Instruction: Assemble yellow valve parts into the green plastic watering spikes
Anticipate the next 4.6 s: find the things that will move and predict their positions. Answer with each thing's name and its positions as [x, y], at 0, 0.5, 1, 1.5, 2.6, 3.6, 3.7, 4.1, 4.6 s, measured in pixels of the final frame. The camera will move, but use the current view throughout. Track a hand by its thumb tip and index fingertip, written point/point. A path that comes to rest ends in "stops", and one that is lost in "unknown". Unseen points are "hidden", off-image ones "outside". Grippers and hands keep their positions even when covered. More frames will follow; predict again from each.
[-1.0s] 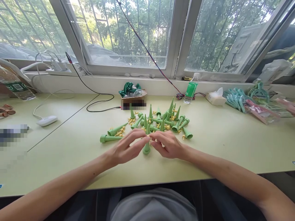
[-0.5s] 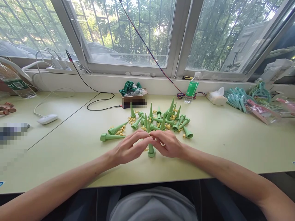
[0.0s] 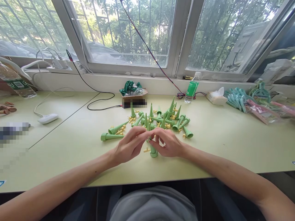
green plastic watering spike: [153, 147] [150, 142] [150, 141] [151, 143] [152, 142] [139, 131] stops
small yellow valve: hidden [147, 131] [148, 134] [148, 137] [157, 130] [149, 135] stops
left hand: [143, 138]/[153, 134] [141, 134]/[148, 132] [146, 137]/[150, 135] [146, 139]/[147, 139] [153, 141]/[149, 143] [141, 127]/[137, 133] [141, 127]/[136, 133] [140, 126]/[135, 133] [142, 128]/[136, 134]
right hand: [152, 142]/[149, 137] [152, 138]/[149, 132] [153, 138]/[146, 131] [152, 141]/[147, 136] [161, 133]/[158, 131] [156, 136]/[153, 136] [156, 136]/[153, 135] [155, 136]/[152, 136] [154, 137]/[150, 136]

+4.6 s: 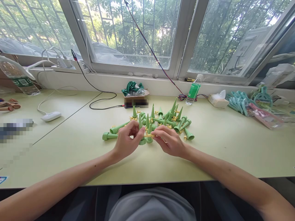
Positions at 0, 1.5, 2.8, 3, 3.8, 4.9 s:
green plastic watering spike: [142, 131] [143, 133] [145, 133] stops
left hand: [144, 128]/[137, 134] [146, 130]/[139, 135] [147, 133]/[140, 137] [148, 136]/[143, 139] [147, 135]/[143, 136] [149, 135]/[145, 135]
right hand: [156, 138]/[152, 137] [153, 139]/[151, 137] [152, 141]/[153, 142] [152, 141]/[158, 145] [151, 141]/[153, 143] [152, 138]/[157, 145]

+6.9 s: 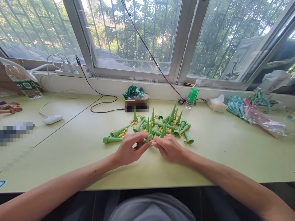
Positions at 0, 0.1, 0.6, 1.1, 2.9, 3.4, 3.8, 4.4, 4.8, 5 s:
green plastic watering spike: [147, 139] [147, 139] [141, 130] [139, 132] [140, 135] stops
small yellow valve: [154, 142] [154, 142] [155, 140] [155, 140] [172, 148] stops
left hand: [150, 143]/[149, 143] [150, 143]/[149, 143] [145, 133]/[143, 134] [145, 130]/[142, 132] [133, 118]/[133, 124] [136, 119]/[136, 124] [131, 113]/[130, 118] [131, 123]/[132, 124] [131, 126]/[132, 126] [129, 127]/[132, 126]
right hand: [154, 144]/[160, 149] [154, 144]/[160, 149] [157, 138]/[164, 146] [156, 141]/[163, 148] unknown

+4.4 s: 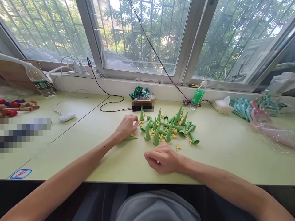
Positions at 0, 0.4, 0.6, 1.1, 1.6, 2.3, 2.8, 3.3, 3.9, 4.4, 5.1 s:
green plastic watering spike: hidden hidden hidden hidden [132, 115] [147, 138] [152, 141] [152, 141] [151, 141] [151, 138] [152, 137]
left hand: [138, 122]/[138, 123] [137, 125]/[138, 125] [136, 126]/[138, 125] [137, 124]/[138, 126] [138, 113]/[135, 115] [149, 127]/[143, 129] [158, 139]/[153, 140] [156, 136]/[151, 140] [155, 135]/[150, 140] [155, 135]/[150, 141] [157, 137]/[150, 144]
right hand: [149, 157]/[149, 163] [154, 143]/[150, 137] [153, 144]/[150, 136] [152, 147]/[147, 141] [152, 146]/[147, 145] [148, 147]/[148, 141] [153, 147]/[152, 150] [152, 146]/[155, 149] [151, 145]/[152, 146] [150, 146]/[154, 148] [152, 143]/[155, 144]

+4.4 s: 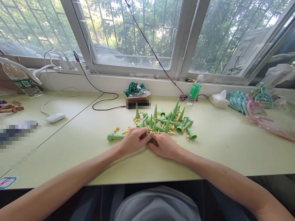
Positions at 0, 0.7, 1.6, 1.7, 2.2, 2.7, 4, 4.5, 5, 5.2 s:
left hand: [152, 133]/[147, 139] [153, 135]/[146, 142] [154, 138]/[148, 142] [154, 139]/[147, 143] [153, 140]/[146, 144] [153, 140]/[145, 143] [135, 122]/[136, 124] [131, 127]/[128, 129] [135, 118]/[135, 119] [140, 121]/[140, 119]
right hand: [147, 144]/[151, 146] [149, 142]/[152, 142] [150, 144]/[155, 144] [149, 144]/[155, 144] [150, 144]/[153, 145] [149, 143]/[151, 145] [147, 143]/[148, 141] [147, 142]/[149, 141] [147, 145]/[149, 138] [149, 135]/[150, 135]

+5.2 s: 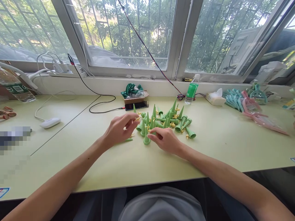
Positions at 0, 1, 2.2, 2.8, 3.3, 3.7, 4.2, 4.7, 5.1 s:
green plastic watering spike: [147, 137] [147, 136] [148, 136] [147, 133] [145, 129] stops
small yellow valve: [139, 117] [152, 133] [151, 130] [154, 129] [151, 131] stops
left hand: [138, 122]/[139, 120] [150, 137]/[147, 133] [150, 136]/[144, 140] [151, 131]/[144, 137] [149, 127]/[144, 134] [148, 126]/[144, 133] [148, 127]/[144, 134] [148, 129]/[140, 136] [146, 126]/[138, 134]
right hand: [148, 136]/[150, 136] [156, 132]/[163, 141] [153, 133]/[149, 129] [154, 130]/[157, 131] [153, 133]/[155, 134] [154, 133]/[155, 134] [154, 131]/[156, 133] [153, 131]/[156, 137] [149, 138]/[152, 135]

